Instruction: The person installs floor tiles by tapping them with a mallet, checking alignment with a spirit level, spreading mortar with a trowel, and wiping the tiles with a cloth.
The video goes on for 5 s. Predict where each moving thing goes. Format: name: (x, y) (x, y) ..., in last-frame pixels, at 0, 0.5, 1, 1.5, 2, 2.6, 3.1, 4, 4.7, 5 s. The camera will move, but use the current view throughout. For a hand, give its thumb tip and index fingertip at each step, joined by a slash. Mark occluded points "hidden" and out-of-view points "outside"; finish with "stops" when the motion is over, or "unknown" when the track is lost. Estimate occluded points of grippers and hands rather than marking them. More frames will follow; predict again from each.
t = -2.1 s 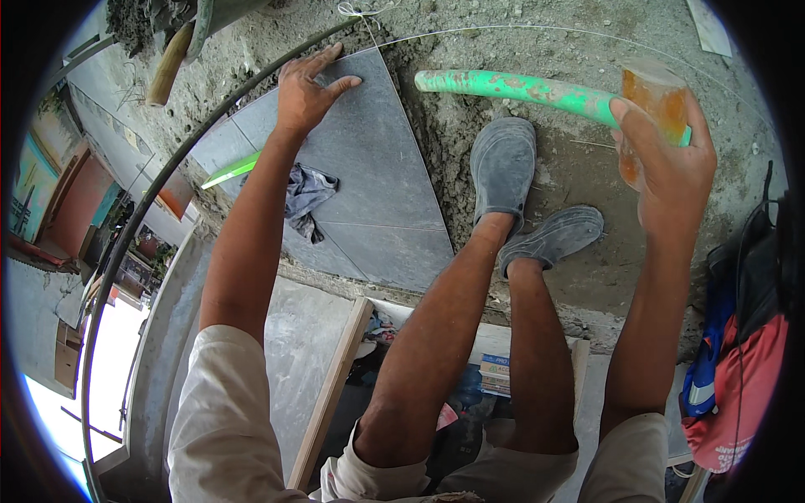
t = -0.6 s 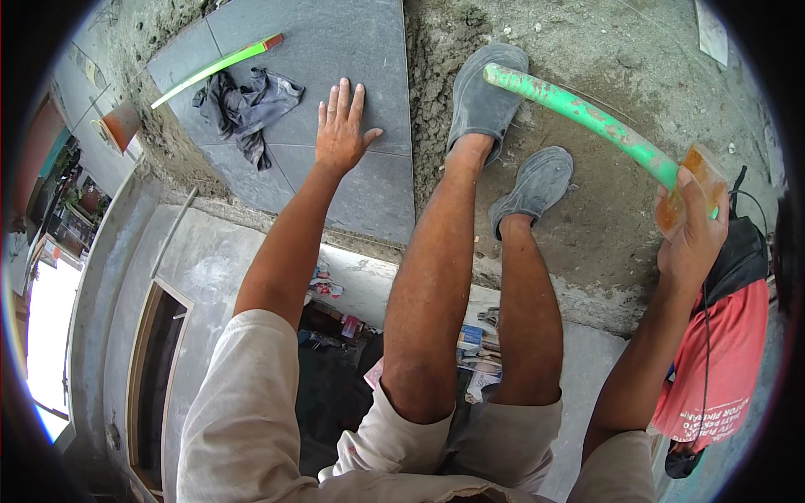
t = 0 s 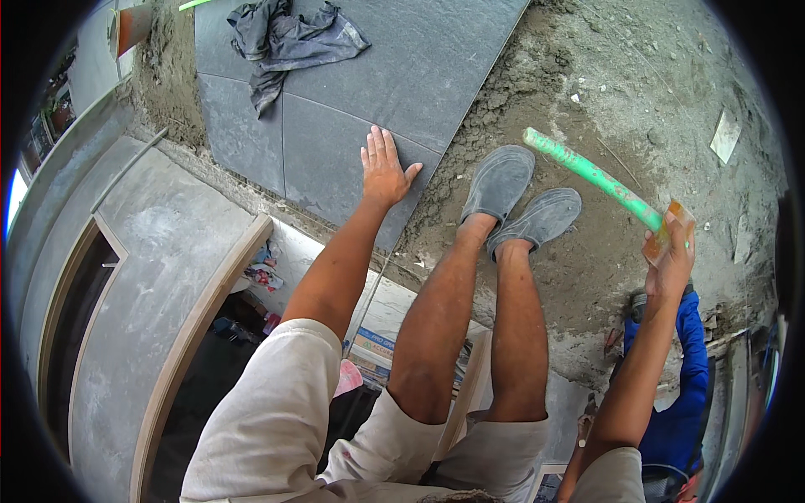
rubber mallet with green handle and amber head: (616, 191) (582, 194) (575, 187) (448, 189) (393, 222) (409, 259) (415, 279) (414, 286) stops
bright green spirit level: (194, 4) (194, 4) (194, 4) (194, 4) outside outside outside outside outside outside
left hand: (420, 163)/(386, 130) (440, 161)/(403, 130) (441, 154)/(407, 124) (439, 224)/(433, 167) (409, 240)/(408, 237) (428, 279)/(425, 275) (435, 298)/(432, 296) (432, 305)/(429, 303) (437, 309)/(433, 308) (437, 310)/(435, 310)
right hand: (672, 217)/(678, 208) (637, 212)/(648, 203) (634, 206)/(641, 196) (463, 171)/(479, 151) outside outside outside outside outside outside

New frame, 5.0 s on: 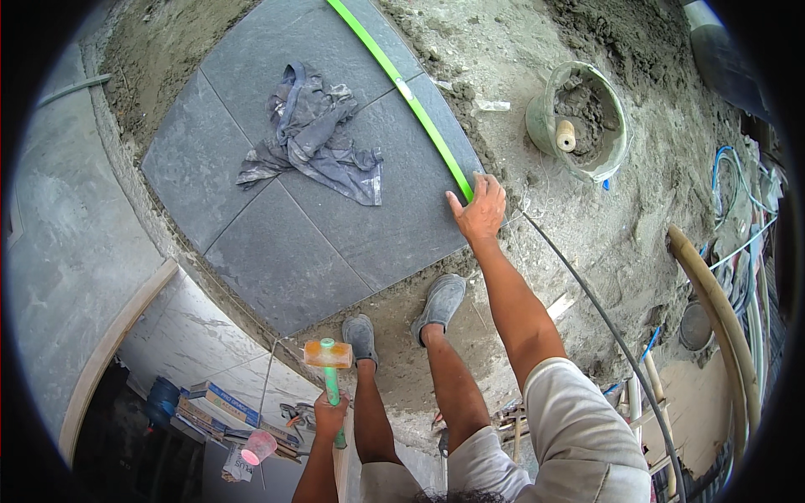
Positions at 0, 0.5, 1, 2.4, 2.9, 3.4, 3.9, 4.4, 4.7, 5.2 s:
rubber mallet with green handle and amber head: (331, 381) (363, 363) (458, 377) hidden hidden hidden hidden hidden hidden hidden
left hand: (347, 396)/(344, 396) (393, 382)/(393, 379) (369, 439)/(372, 434) (48, 208)/(90, 191) unknown
right hand: (452, 196)/(478, 176) (400, 414)/(403, 393) (465, 426)/(478, 413) unknown

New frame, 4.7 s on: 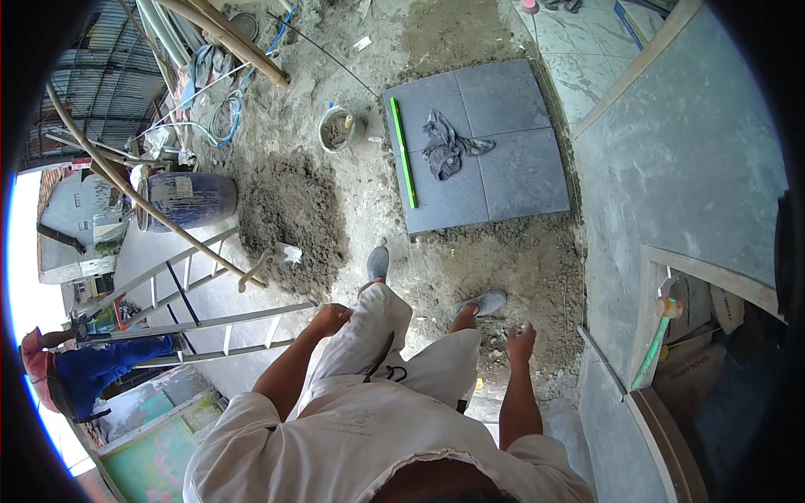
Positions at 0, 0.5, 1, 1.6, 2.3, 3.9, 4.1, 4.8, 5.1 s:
steel trowel with wooden handle: (346, 124) (346, 124) (348, 124) (379, 143) (366, 140) (557, 228) (533, 223) (512, 231) (456, 237)
gray-green mortar bucket: (338, 130) (338, 130) (338, 130) (338, 127) (335, 126) (360, 128) stops
left hand: (352, 314)/(350, 317) (319, 242)/(318, 241) (336, 158)/(336, 160) (337, 152)/(342, 153) (335, 152)/(340, 155) (337, 268)/(330, 243) stops
right hand: (512, 328)/(527, 323) (404, 163)/(424, 154) (351, 124)/(362, 116) (398, 157)/(394, 143) (365, 148)/(382, 153) (540, 233)/(548, 231) (515, 237)/(521, 236) (495, 238)/(503, 244) (447, 242)/(455, 248)

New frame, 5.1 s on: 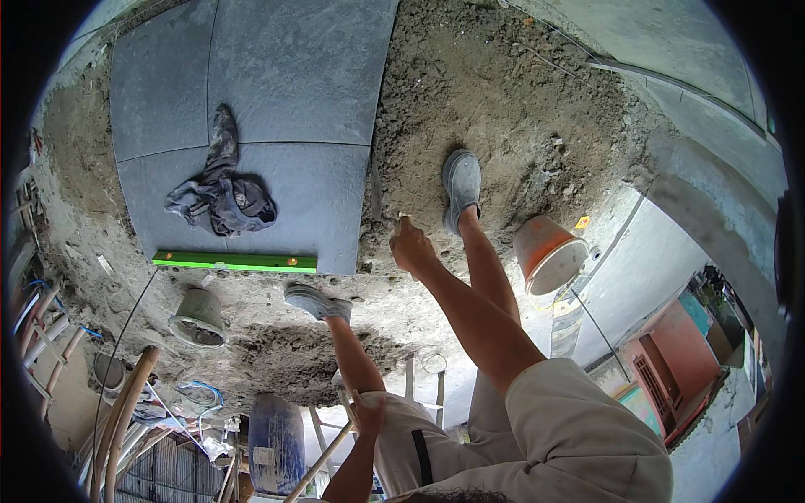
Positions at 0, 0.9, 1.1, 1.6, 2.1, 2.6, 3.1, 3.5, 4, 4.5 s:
crumpled gray cloth: (224, 192) (224, 192) (224, 192) (219, 186) (322, 211) (172, 151) stops
steel trowel with wooden handle: (384, 207) (383, 253) (406, 213) (452, 193) (526, 191) (484, 207) (485, 211) (465, 214) (458, 184) (469, 169)
left hand: (384, 398)/(350, 392) (391, 398)/(360, 388) (382, 376)/(352, 360) (252, 158)/(232, 148) (266, 224)/(261, 191) (311, 148)/(276, 128) (293, 117)/(248, 108) (262, 117)/(219, 134) (255, 65)/(211, 76) (268, 12)/(217, 12)
right hand: (390, 235)/(403, 218) (396, 280)/(404, 269) (410, 253)/(421, 237) (462, 238)/(471, 221) (520, 243)/(536, 226) (478, 259)/(487, 245) (477, 265)/(487, 252) (461, 264)/(478, 242) (459, 246)/(476, 221) (471, 226)/(484, 209)

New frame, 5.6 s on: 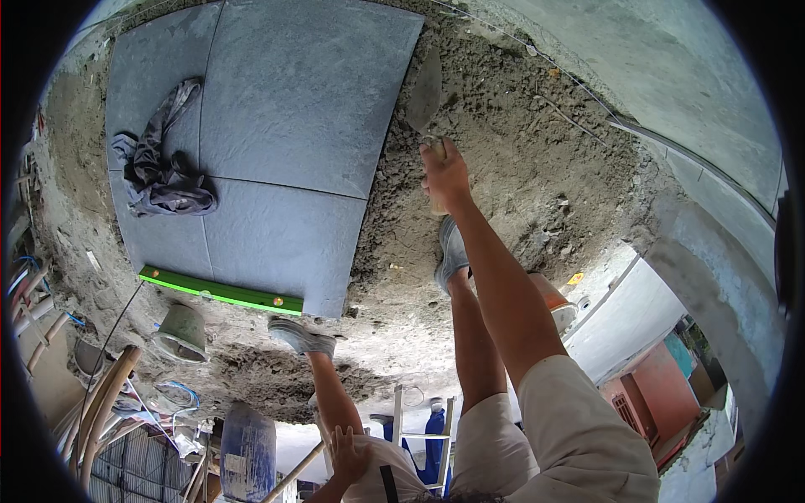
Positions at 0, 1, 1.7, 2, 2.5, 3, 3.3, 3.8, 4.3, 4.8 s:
steel trowel with wooden handle: (425, 113) (434, 71) (413, 186) (446, 165) (466, 123) (472, 75) (479, 66) (460, 116) (468, 125) (456, 146)
right hand: (427, 151)/(443, 144) (431, 108)/(437, 107) (420, 214)/(427, 211) (447, 194)/(462, 186) (471, 162)/(487, 155) (484, 119)/(495, 103) (489, 90)/(501, 94) (464, 159)/(481, 142) (470, 175)/(490, 153) (337, 184)/(332, 147)

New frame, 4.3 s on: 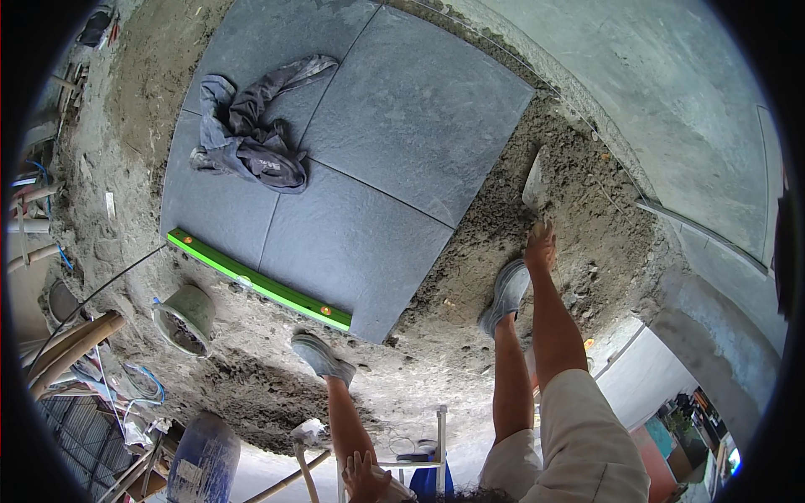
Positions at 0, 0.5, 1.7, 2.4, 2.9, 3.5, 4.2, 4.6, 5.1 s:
bright green spirit level: (252, 280) (252, 280) (252, 280) (252, 280) (333, 200) (371, 107) (346, 100) (348, 96) (351, 94)
right hand: (529, 234)/(547, 218) (427, 212)/(435, 178) (417, 184)/(418, 136) (316, 303)/(323, 271) (349, 265)/(355, 247) (361, 137)/(385, 122) (336, 125)/(365, 105) (337, 120)/(368, 103) (339, 117)/(368, 104)

